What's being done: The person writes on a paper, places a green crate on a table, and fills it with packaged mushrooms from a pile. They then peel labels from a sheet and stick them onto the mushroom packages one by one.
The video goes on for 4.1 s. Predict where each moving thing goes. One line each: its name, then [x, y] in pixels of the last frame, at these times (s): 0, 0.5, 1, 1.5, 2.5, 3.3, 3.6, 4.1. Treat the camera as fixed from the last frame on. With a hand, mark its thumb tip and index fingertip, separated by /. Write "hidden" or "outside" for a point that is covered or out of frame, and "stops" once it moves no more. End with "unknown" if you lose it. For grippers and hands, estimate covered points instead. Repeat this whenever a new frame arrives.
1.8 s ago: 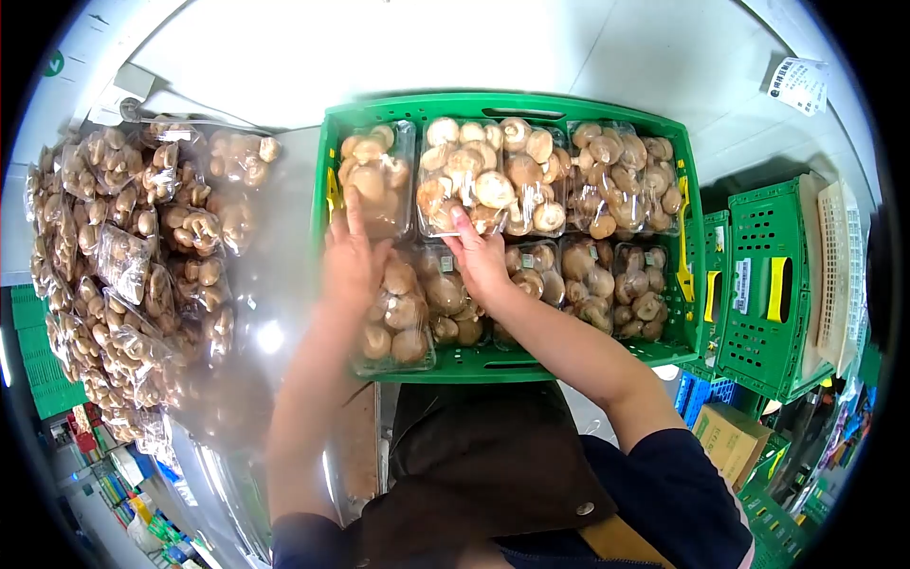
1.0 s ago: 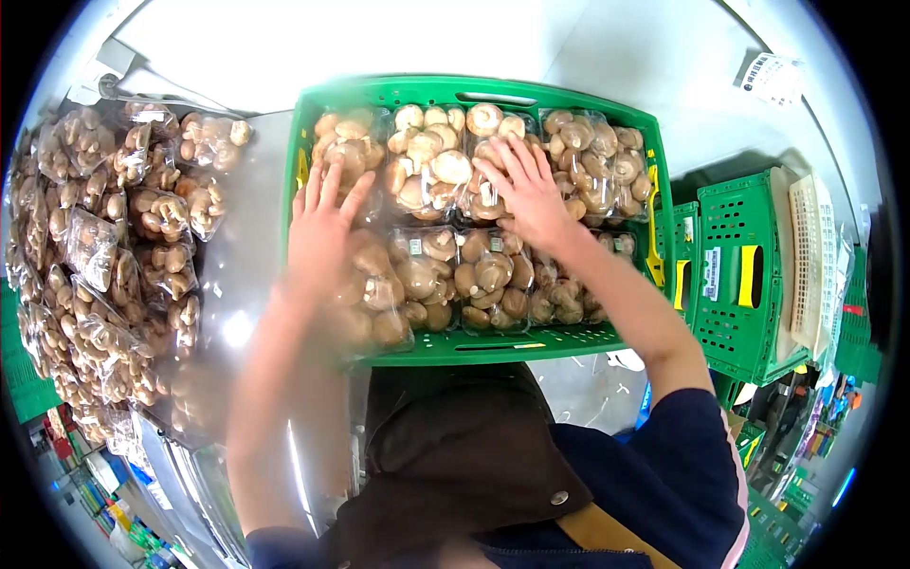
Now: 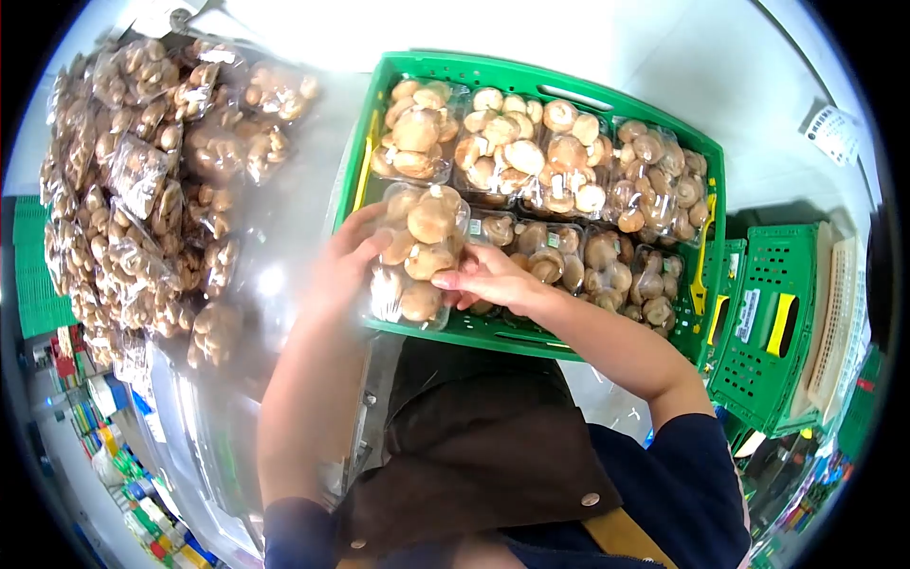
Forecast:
clear pack of brown mushrooms: [417, 253] [397, 243] [404, 234] stops
clear pack of brown mushrooms: hidden hidden [141, 272] [133, 291] [494, 244] [484, 260] [476, 250] [476, 250]
left hand: [386, 237]/[383, 209] [289, 290]/[267, 260] [121, 312]/[129, 304] [122, 313]/[123, 319] [507, 252]/[493, 186] [463, 277]/[469, 210] [272, 285]/[235, 267] [234, 346]/[208, 302]
right hand: [438, 273]/[440, 261] [422, 278]/[449, 266] [136, 264]/[154, 232] [141, 280]/[147, 264] [600, 285]/[583, 263] [572, 299]/[570, 286] [591, 257]/[603, 250] [271, 238]/[266, 214]

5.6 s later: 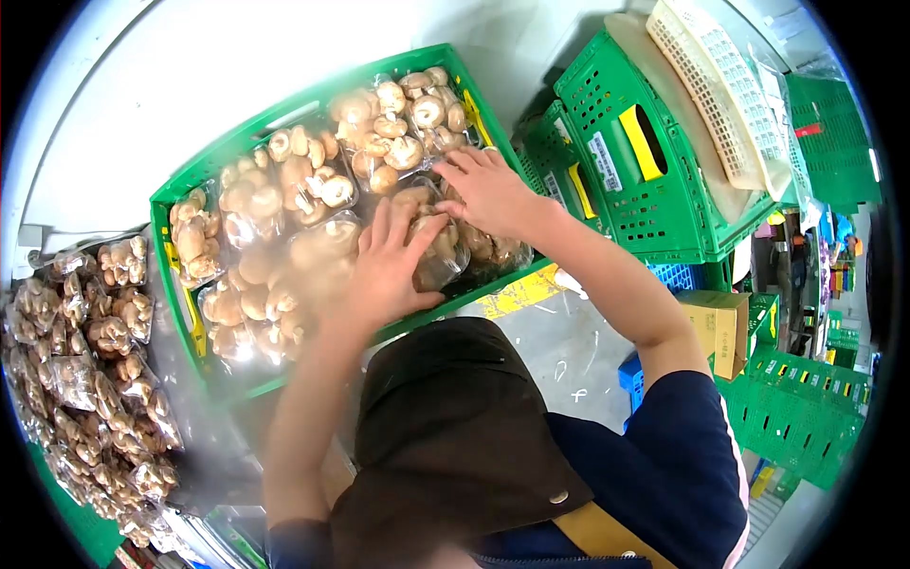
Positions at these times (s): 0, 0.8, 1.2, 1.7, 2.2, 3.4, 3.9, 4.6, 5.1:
clear pack of brown mushrooms: [424, 236] [398, 248] [414, 246] [411, 245] [398, 239] hidden hidden [403, 241] [403, 241]
clear pack of brown mushrooms: [488, 220] [483, 223] [481, 219] [482, 214] [473, 203] [477, 210] stops
sheet of green and white labels: hidden hidden hidden hidden hidden [734, 101] [582, 265] [409, 374] [449, 348]
left hand: [425, 292]/[435, 218] [400, 304]/[411, 241] [421, 299]/[441, 241] [426, 301]/[442, 249] [419, 291]/[426, 261] [517, 202]/[521, 189] [502, 239]/[482, 200] [354, 349]/[353, 354] [390, 327]/[383, 332]
right hand: [450, 198]/[445, 164] [426, 172]/[462, 166] [432, 163]/[455, 163] [467, 226]/[455, 180] [442, 268]/[431, 214] [756, 130]/[762, 137] [628, 279]/[617, 229] [409, 332]/[417, 319] [406, 310]/[422, 285]

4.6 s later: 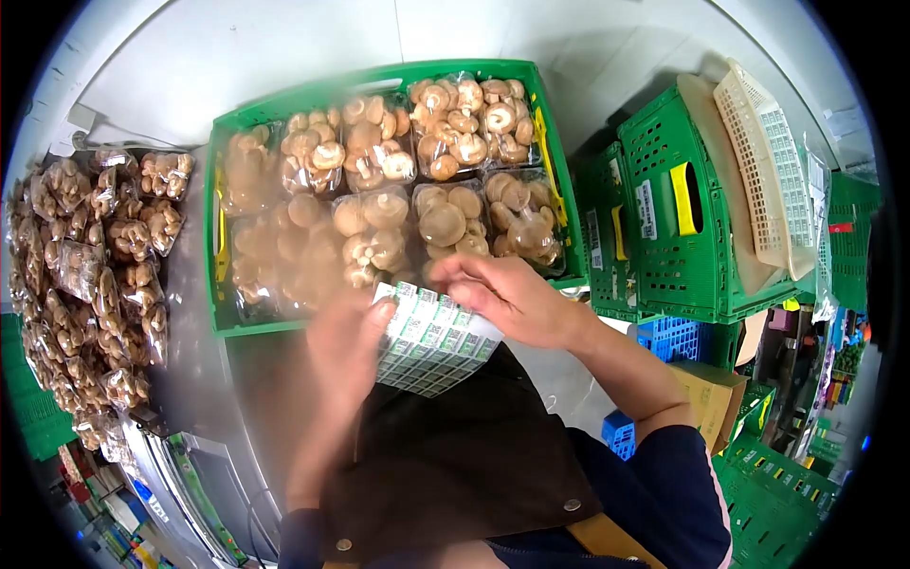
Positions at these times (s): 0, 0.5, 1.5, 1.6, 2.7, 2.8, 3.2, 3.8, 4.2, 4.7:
sheet of green and white labels: [431, 340] [474, 327] [414, 337] [410, 336] [321, 350] [317, 345] [334, 304] [432, 305] [460, 317] [431, 317]
left hand: [386, 303]/[382, 309] [425, 293]/[416, 297] [365, 301]/[367, 290] [359, 303]/[361, 292] [271, 344]/[271, 334] [265, 338]/[265, 328] [284, 310]/[281, 299] [368, 298]/[358, 296] [401, 297]/[389, 289] [361, 269]/[366, 280]
right hand: [446, 298]/[454, 291] [447, 280]/[466, 262] [470, 171]/[472, 160] [456, 180]/[454, 171] [294, 202]/[267, 183] [293, 211]/[278, 191] [359, 280]/[349, 252] [448, 250]/[440, 247] [434, 269]/[433, 252] [474, 65]/[480, 73]

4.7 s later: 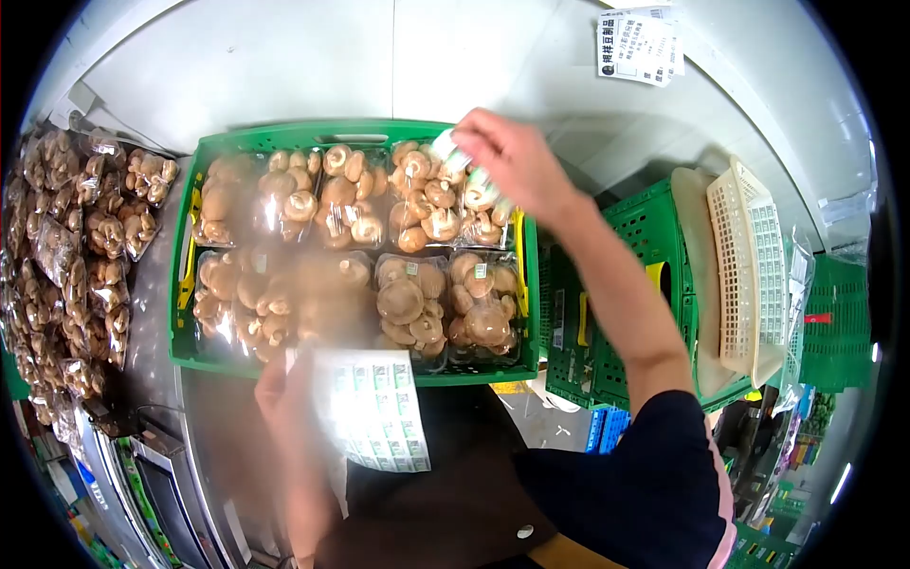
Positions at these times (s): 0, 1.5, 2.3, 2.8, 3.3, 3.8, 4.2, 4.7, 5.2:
sheet of green and white labels: [370, 408] [300, 406] [260, 400] [286, 402] [282, 422] [247, 413] [222, 362] [680, 233] [760, 266]
left hand: [308, 351]/[313, 362] [233, 366]/[238, 368] [203, 368]/[206, 376] [226, 368]/[230, 377] [208, 392]/[223, 394] [181, 378]/[192, 385] [153, 330]/[168, 336] [235, 251]/[259, 243] [232, 288]/[223, 251]
right hand: [454, 153]/[460, 160] [319, 140]/[305, 131] [226, 162]/[212, 161] [224, 359]/[217, 343] [193, 269]/[198, 257] [209, 302]/[198, 264] [211, 378]/[224, 323] [743, 301]/[752, 285] [758, 335]/[786, 321]

